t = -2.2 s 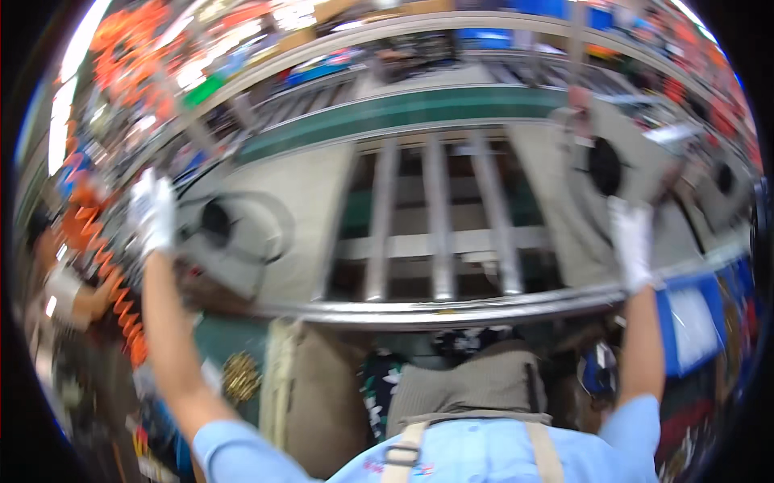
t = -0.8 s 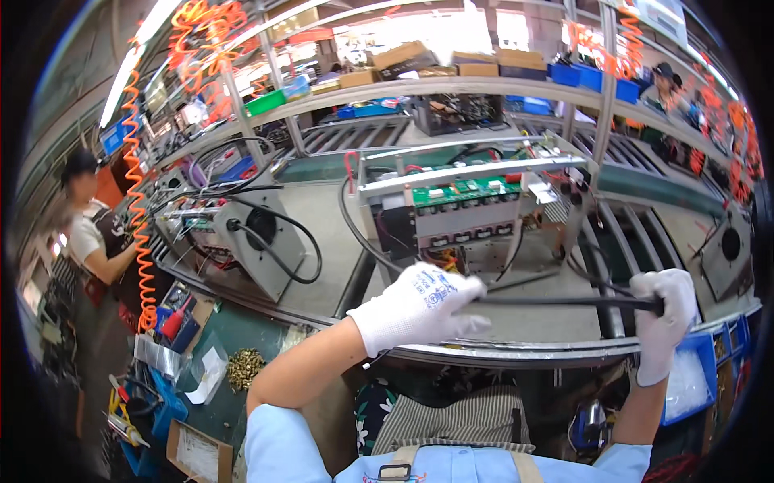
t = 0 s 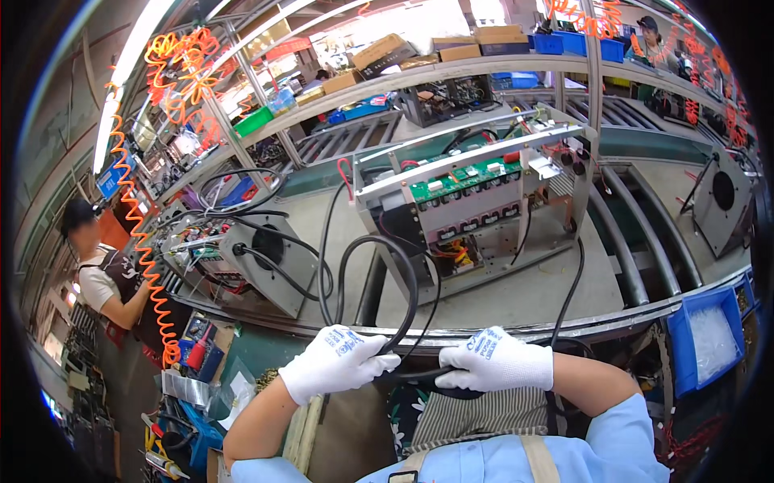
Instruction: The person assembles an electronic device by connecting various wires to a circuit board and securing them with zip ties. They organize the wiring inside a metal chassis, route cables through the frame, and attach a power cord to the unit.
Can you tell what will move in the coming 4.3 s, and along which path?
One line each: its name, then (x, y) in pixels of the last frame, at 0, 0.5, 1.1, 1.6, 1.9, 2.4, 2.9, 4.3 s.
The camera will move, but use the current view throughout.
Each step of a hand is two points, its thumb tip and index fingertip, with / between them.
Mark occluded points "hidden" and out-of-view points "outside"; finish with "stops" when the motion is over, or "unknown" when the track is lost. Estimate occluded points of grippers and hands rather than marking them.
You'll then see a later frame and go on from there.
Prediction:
thick black power cord: (405, 362) (411, 360) (334, 253) (365, 341) (392, 371) (428, 381) (447, 368) (438, 354)
white zip tie: hidden hidden hidden hidden hidden hidden (674, 265) (441, 351)
left hand: (402, 366)/(394, 345) (395, 386)/(376, 368) (194, 271)/(218, 270) (378, 365)/(368, 363) (396, 399)/(391, 373) (371, 395)/(389, 375) (411, 384)/(423, 358) (432, 357)/(437, 366)
right hand: (437, 381)/(445, 365) (465, 348)/(476, 336) (535, 328)/(546, 330) (422, 384)/(432, 354) (405, 387)/(405, 359) (710, 317)/(713, 311) (689, 267)/(688, 253) (452, 368)/(436, 330)

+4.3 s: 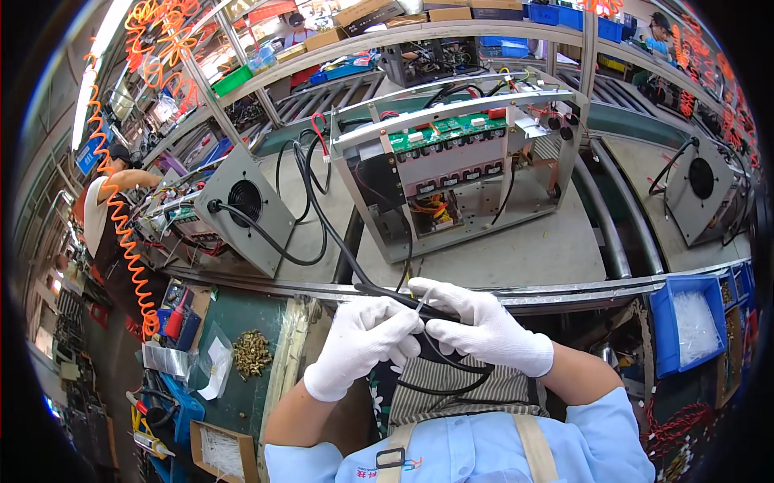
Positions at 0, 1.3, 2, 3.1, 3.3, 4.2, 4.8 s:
thick black power cord: (417, 312) (360, 278) (296, 36) hidden hidden hidden hidden
white zip tie: (421, 308) (339, 258) hidden hidden hidden hidden hidden
left hand: (411, 314)/(416, 325) (388, 374)/(363, 325) (310, 60)/(309, 46) (380, 98)/(381, 86) (413, 79)/(418, 53) (670, 417)/(685, 406) (690, 404)/(690, 394)
right hand: (432, 327)/(415, 285) (355, 297)/(355, 254) (560, 184)/(578, 161) (700, 413)/(698, 426) (679, 420)/(691, 432) (690, 413)/(695, 413) (715, 399)/(722, 391)

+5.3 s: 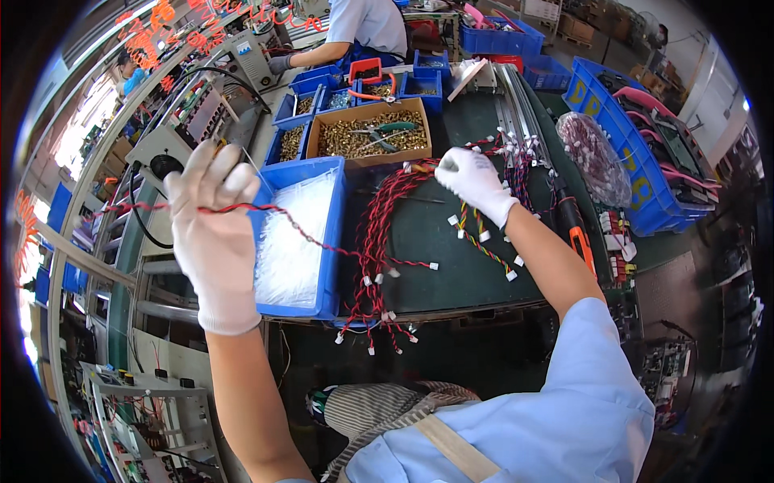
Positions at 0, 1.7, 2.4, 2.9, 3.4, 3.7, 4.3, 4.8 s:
red and black twisted wire: (248, 206) outside outside outside outside outside outside outside
purple twisted wire: hidden hidden outside (243, 481) (211, 430) (205, 403) (202, 400) (187, 441)
left hand: (167, 182)/(207, 148) outside/(193, 451) outside outside (207, 482)/(213, 464) outside/(233, 481) outside/(228, 469) outside
right hand: (438, 172)/(446, 172) (538, 151)/(545, 150) outside outside (173, 435)/(171, 431) (165, 413)/(165, 403) (167, 414)/(165, 404) outside

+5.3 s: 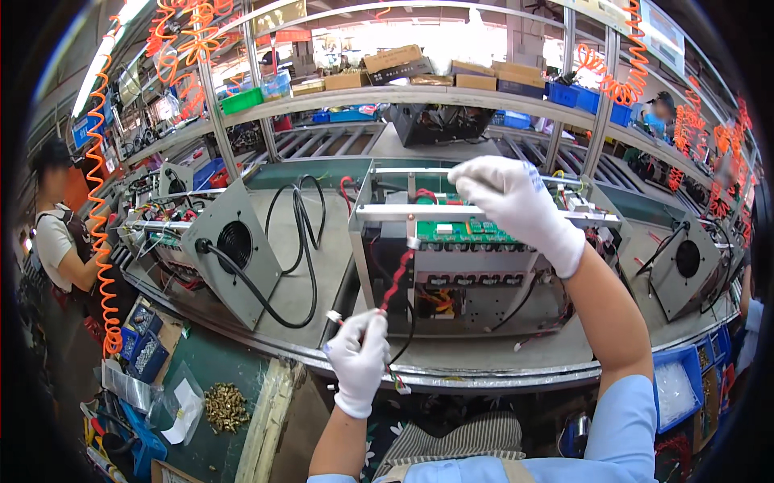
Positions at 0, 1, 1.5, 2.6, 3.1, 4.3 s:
red and black twisted wire: (385, 304) (471, 288) (468, 296) (503, 287) (505, 288) (493, 273)
yellow, green and red twisted wire: (373, 356) (433, 351) (391, 396) (422, 381) (434, 392) (349, 390)
thin black cable with white connector: (411, 320) (411, 320) (411, 320) (411, 320) (411, 320) (328, 351)
left hand: (377, 314)/(381, 314) (437, 329)/(435, 332) (413, 364)/(411, 348) (424, 363)/(428, 354) (418, 366)/(421, 352) (305, 364)/(306, 339)
right hand: (463, 184)/(458, 179) (517, 308)/(512, 292) (452, 309)/(444, 315) (441, 314)/(444, 312) (440, 316)/(442, 311) (441, 336)/(439, 315)

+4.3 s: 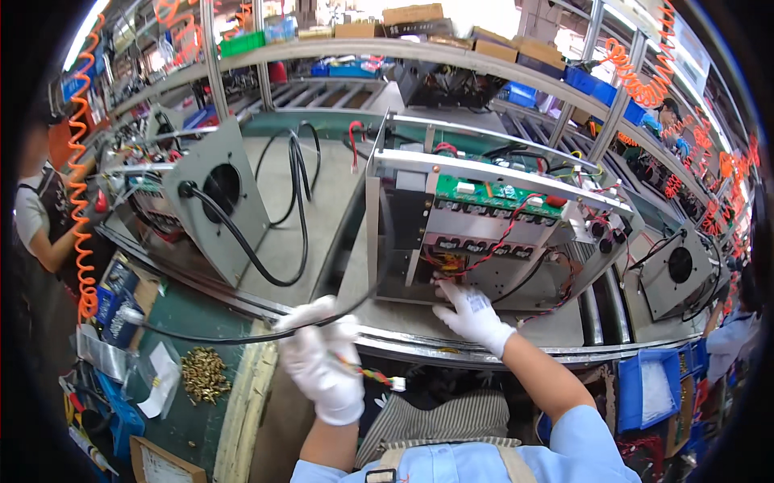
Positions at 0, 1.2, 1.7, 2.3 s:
red and black twisted wire: (498, 245) (525, 242) stops
yellow, green and red twisted wire: (351, 366) hidden (501, 357) (486, 364)
thin black cable with white connector: (327, 319) (528, 148) stops
left hand: (300, 335)/(302, 305) (426, 320)/(452, 302) (467, 391)/(495, 379) (480, 371)/(486, 346)
right hand: (439, 306)/(438, 283) (635, 141)/(642, 139) (520, 356)/(514, 341) (485, 373)/(479, 370)

